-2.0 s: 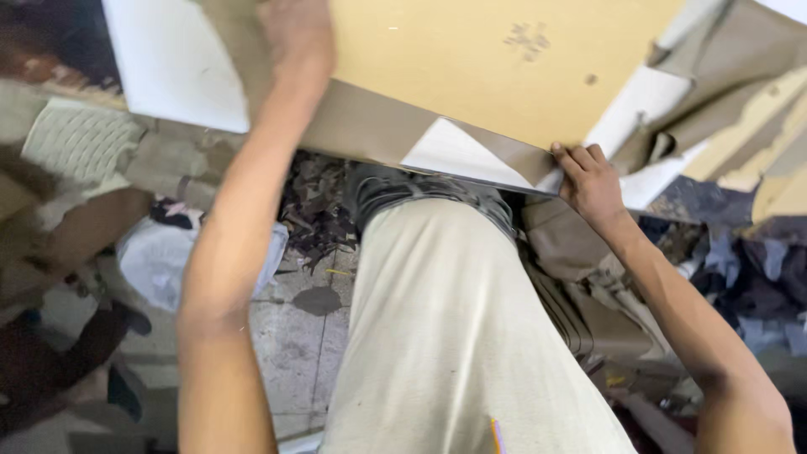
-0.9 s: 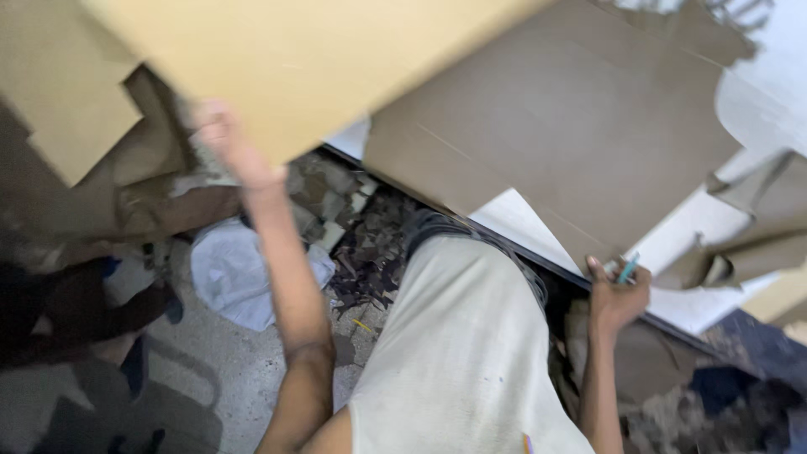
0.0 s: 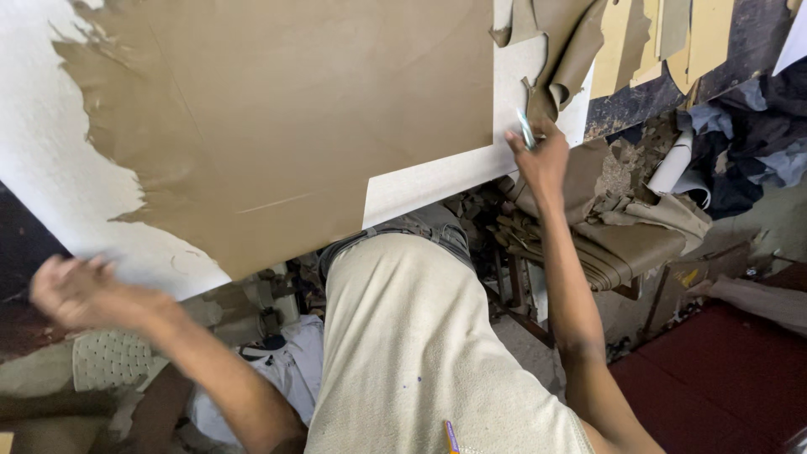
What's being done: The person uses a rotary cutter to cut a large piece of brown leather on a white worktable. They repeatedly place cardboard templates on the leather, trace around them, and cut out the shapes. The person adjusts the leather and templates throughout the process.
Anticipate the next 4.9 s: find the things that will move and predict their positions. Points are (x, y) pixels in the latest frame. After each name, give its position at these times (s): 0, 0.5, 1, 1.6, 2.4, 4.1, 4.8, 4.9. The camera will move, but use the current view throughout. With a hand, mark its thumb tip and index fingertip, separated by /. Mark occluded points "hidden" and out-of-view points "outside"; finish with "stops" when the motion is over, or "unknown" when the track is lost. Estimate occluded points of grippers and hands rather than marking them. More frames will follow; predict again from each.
teal cutting knife: (526, 130) (491, 66) hidden hidden outside hidden (461, 148) (517, 152)
large brown leather panel: (328, 95) (350, 59) outside (270, 45) (298, 106) (299, 99) stops
left hand: (58, 269)/(66, 267) (234, 105)/(210, 115) (324, 215)/(318, 216) (349, 220)/(352, 220) (331, 237)/(343, 238) (273, 176)/(264, 166) (397, 131)/(392, 118) (410, 130)/(402, 120)
right hand: (509, 134)/(524, 130) (474, 74)/(479, 51) outside outside outside unknown

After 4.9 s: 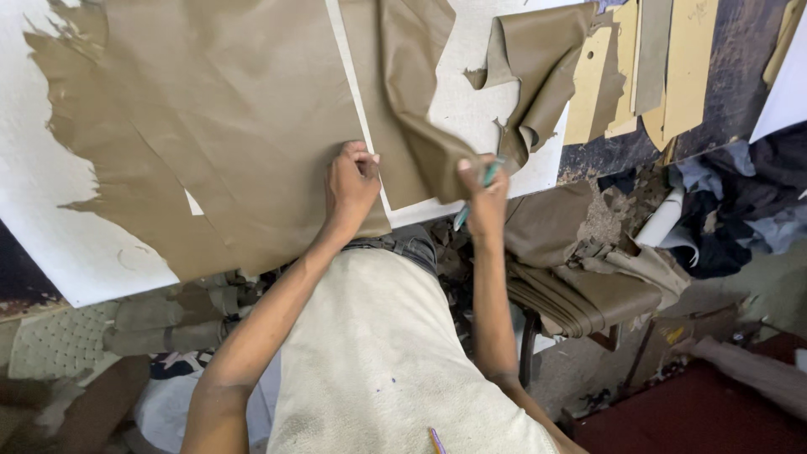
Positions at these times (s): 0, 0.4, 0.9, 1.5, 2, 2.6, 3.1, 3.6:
teal cutting knife: (479, 192) (491, 193) (491, 217) (471, 231) (433, 263) (420, 260) (421, 264) (440, 150)
large brown leather panel: (246, 113) (246, 113) (246, 113) (238, 158) (224, 170) (269, 130) (409, 154) (414, 77)
second brown leather panel: (403, 95) (436, 87) (418, 134) (429, 150) (414, 169) (412, 170) (313, 83) (318, 42)
left hand: (375, 159)/(368, 148) (395, 134)/(385, 145) (261, 208)/(234, 200) (240, 242)/(241, 249) (236, 264)/(234, 275) (350, 210)/(334, 166) (366, 207)/(374, 165) (286, 189)/(268, 159)
right hand: (455, 166)/(463, 174) (482, 167)/(490, 166) (488, 185)/(490, 186) (472, 201)/(473, 205) (419, 235)/(425, 231) (434, 233)/(425, 231) (429, 239)/(439, 230) (428, 136)/(446, 127)

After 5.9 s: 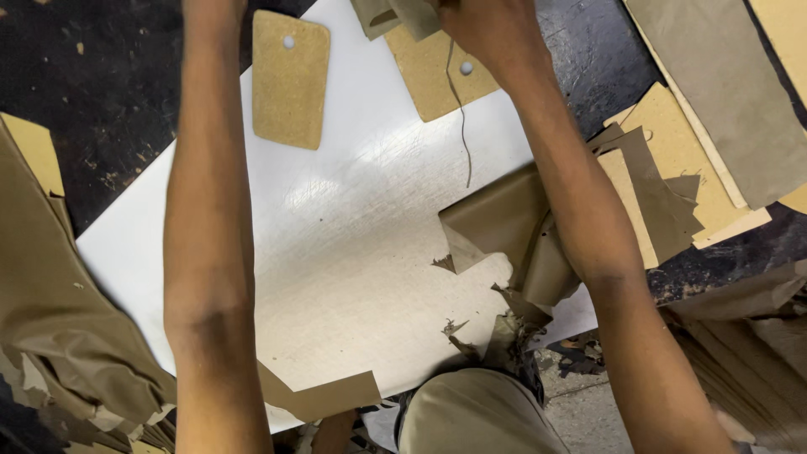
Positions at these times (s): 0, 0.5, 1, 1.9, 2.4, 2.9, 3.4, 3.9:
teal cutting knife: hidden hidden hidden outside (511, 378) (526, 250) (498, 275) (519, 293)
ragged brown leather scrap: (511, 240) (511, 240) (511, 240) (477, 413) (435, 388) (371, 285) (372, 278) (392, 296)

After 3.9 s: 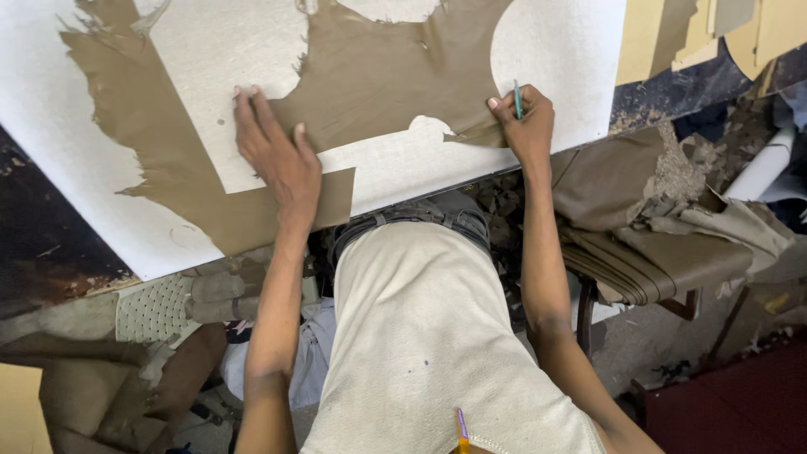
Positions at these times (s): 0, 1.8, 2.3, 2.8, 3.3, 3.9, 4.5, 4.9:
teal cutting knife: (517, 101) hidden hidden (735, 62) (669, 39) (502, 71) (485, 85) (486, 109)
narrow cardboard template with hole: hidden hidden hidden outside outside (394, 103) (365, 110) (362, 115)
grey-backed leather strip: (733, 16) hidden hidden outside outside (653, 15) hidden hidden
left hand: (307, 130)/(267, 95) (601, 247)/(665, 190) unknown

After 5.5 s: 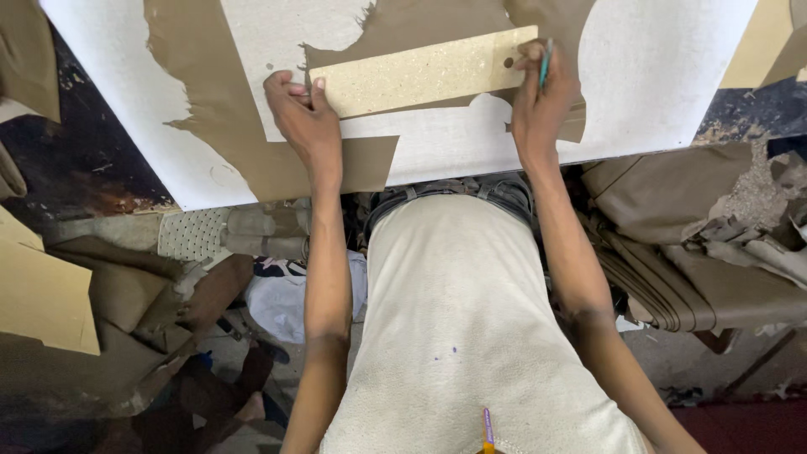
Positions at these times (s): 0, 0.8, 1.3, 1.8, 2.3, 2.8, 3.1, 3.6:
teal cutting knife: (545, 63) (507, 58) (546, 60) (552, 96) (555, 92) (397, 74) (403, 59) hidden
ragged brown leather scrap: (441, 19) (551, 76) (415, 33) stops
narrow cardboard template with hole: (425, 73) (406, 92) (425, 74) (416, 76) (413, 78) (371, 82) (358, 84) (358, 84)
left hand: (319, 85)/(294, 77) (287, 85)/(283, 78) (296, 99)/(288, 92) (329, 122)/(310, 86) (325, 122)/(313, 89) (423, 139)/(389, 86) (434, 144)/(403, 106) (420, 135)/(403, 86)
right hand: (534, 56)/(521, 56) (509, 49)/(522, 36) (533, 56)/(531, 64) (522, 94)/(529, 73) (523, 92)/(527, 82) (422, 87)/(402, 61) (349, 80)/(323, 51) (533, 54)/(515, 31)

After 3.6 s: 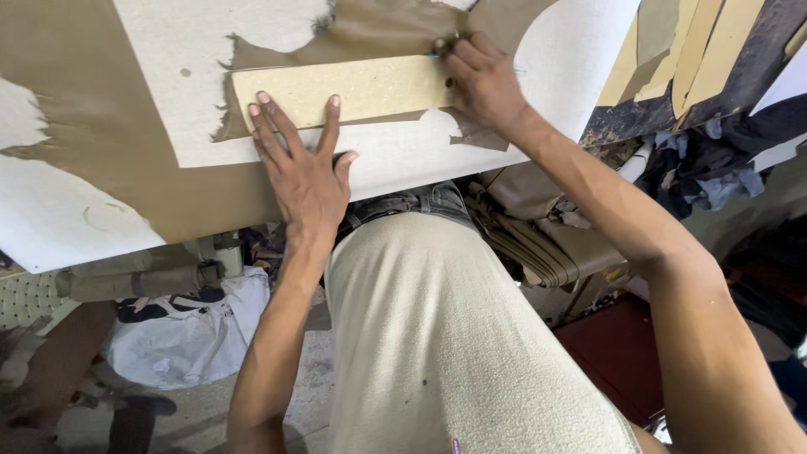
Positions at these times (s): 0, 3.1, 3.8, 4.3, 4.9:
teal cutting knife: hidden (417, 129) (449, 95) (469, 73) (493, 84)
narrow cardboard template with hole: (353, 91) (353, 91) (373, 98) (377, 150) (377, 150)
rectangular brown leather strip: hidden hidden hidden (352, 78) (370, 99)
right hand: (456, 70)/(443, 47) (354, 140)/(333, 123) (483, 114)/(472, 105) (449, 72)/(469, 74) (463, 85)/(478, 86)

